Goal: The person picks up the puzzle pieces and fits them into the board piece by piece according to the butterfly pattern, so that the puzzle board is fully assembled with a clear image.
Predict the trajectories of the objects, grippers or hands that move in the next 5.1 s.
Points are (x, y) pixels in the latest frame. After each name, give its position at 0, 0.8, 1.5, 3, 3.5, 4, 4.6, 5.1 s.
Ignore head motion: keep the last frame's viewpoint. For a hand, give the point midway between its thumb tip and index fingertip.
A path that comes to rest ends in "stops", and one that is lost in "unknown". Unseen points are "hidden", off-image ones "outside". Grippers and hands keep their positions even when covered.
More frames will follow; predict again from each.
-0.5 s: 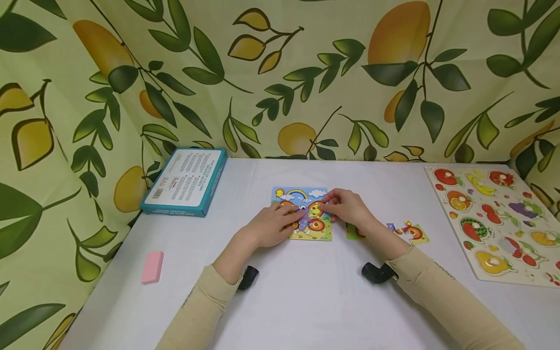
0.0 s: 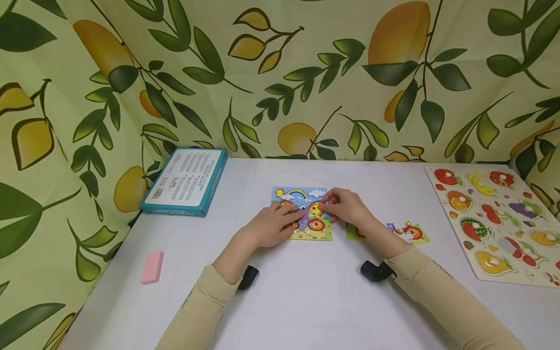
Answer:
green corner puzzle piece: (355, 232) (355, 232) (355, 232) (283, 225) stops
left hand: (304, 221) (307, 223) (307, 223) (272, 237) stops
right hand: (325, 206) (324, 211) (339, 213) (293, 217) stops

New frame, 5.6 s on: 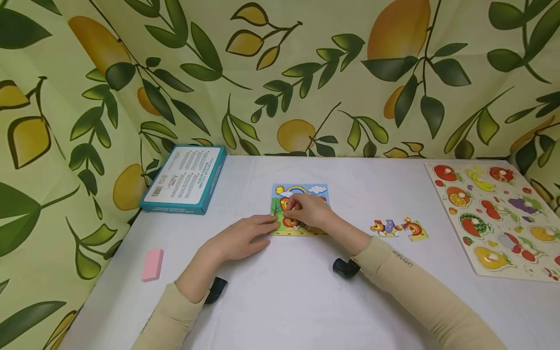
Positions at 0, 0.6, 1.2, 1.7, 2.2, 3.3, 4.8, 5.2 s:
purple butterfly body puzzle piece: (387, 227) (387, 227) (388, 227) (388, 226) (316, 221) (302, 221) stops
left hand: (278, 235) (282, 232) (283, 232) (284, 232) (284, 233) (285, 233) (285, 233) (295, 236)
right hand: (289, 215) (290, 217) (361, 220) (394, 227) (326, 215) (306, 219) stops

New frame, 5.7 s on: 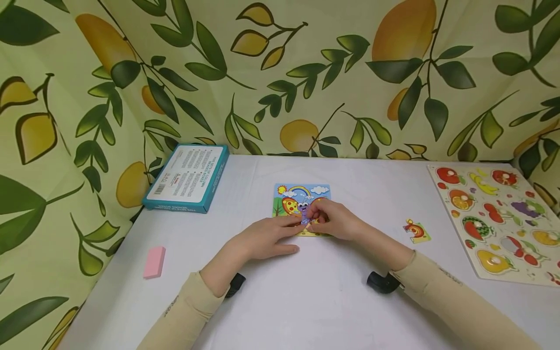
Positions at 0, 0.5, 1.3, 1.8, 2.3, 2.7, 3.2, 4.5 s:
red lower wing corner puzzle piece: (417, 231) (417, 231) (380, 226) (323, 223) stops
right hand: (312, 226) (397, 227) (386, 226) (334, 216) (330, 215) stops

